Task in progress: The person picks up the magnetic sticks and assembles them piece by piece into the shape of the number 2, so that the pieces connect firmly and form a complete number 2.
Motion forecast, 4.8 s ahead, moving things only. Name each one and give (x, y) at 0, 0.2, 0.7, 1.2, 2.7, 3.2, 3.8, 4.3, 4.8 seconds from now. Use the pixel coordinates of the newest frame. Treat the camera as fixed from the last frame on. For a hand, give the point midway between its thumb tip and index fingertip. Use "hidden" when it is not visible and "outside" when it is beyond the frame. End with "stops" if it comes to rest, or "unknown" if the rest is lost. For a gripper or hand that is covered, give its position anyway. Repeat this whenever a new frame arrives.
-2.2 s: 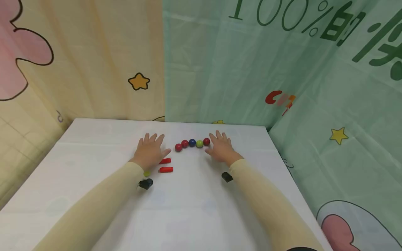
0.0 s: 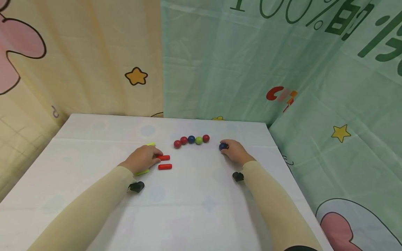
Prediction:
blue magnetic ball: (223, 146) (223, 147) (220, 148) (216, 149) (208, 150) stops
red magnetic stick: (163, 158) (163, 157) (165, 154) (174, 151) (194, 150) (198, 151) stops
left hand: (159, 159) (159, 159) (161, 156) (170, 152) (191, 151) (194, 152) (194, 152) (188, 148) (178, 144)
right hand: (220, 147) (220, 147) (217, 148) (212, 149) (204, 151) (203, 152) (204, 151) stops

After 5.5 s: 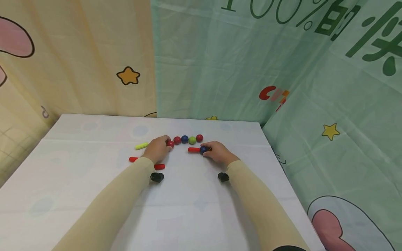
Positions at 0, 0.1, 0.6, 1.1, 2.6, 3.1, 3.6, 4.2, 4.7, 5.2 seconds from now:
red magnetic ball: (170, 144) (171, 145) (173, 148) (178, 150) stops
left hand: (169, 146) (170, 146) (172, 149) (177, 150) (179, 151) (179, 151) (179, 151) (172, 148) (148, 142) (139, 147)

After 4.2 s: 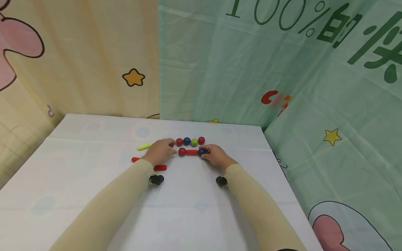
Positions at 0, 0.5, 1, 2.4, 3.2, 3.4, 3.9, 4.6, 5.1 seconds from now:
yellow-green magnetic stick: (144, 147) (144, 146) (143, 146) (144, 146) (149, 145) (151, 144) (160, 147) (178, 153) (188, 158)
left hand: (174, 149) (151, 143) (142, 147) (141, 149) (147, 147) (149, 146) (159, 148) (177, 154) (187, 159)

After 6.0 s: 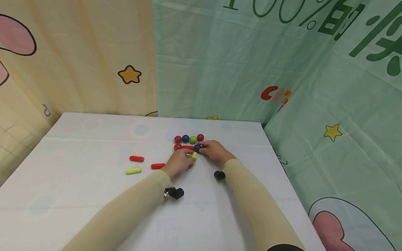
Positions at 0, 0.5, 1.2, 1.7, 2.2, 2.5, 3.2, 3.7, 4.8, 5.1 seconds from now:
left hand: (193, 158) (195, 156) (195, 156) (196, 157) (196, 158) (194, 156) (178, 138) (171, 137) (176, 138) (176, 139)

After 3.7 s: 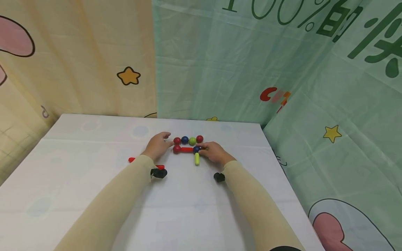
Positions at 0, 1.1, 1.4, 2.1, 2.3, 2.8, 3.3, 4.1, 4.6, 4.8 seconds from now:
red magnetic ball: (177, 141) (177, 141) (177, 141) (173, 141) (171, 141) (169, 142) (172, 145) (174, 155) (177, 160) (179, 161)
left hand: (170, 139) (175, 140) (175, 140) (172, 140) (170, 140) (168, 141) (170, 145) (173, 155) (176, 159) (178, 161)

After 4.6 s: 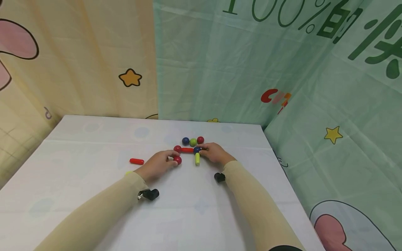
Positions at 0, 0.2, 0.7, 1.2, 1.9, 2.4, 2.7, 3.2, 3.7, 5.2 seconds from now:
red magnetic ball: (178, 160) (180, 162) (185, 164) (192, 167) (195, 168) (198, 168) stops
left hand: (177, 160) (179, 161) (185, 165) (192, 168) (195, 169) (197, 169) unknown

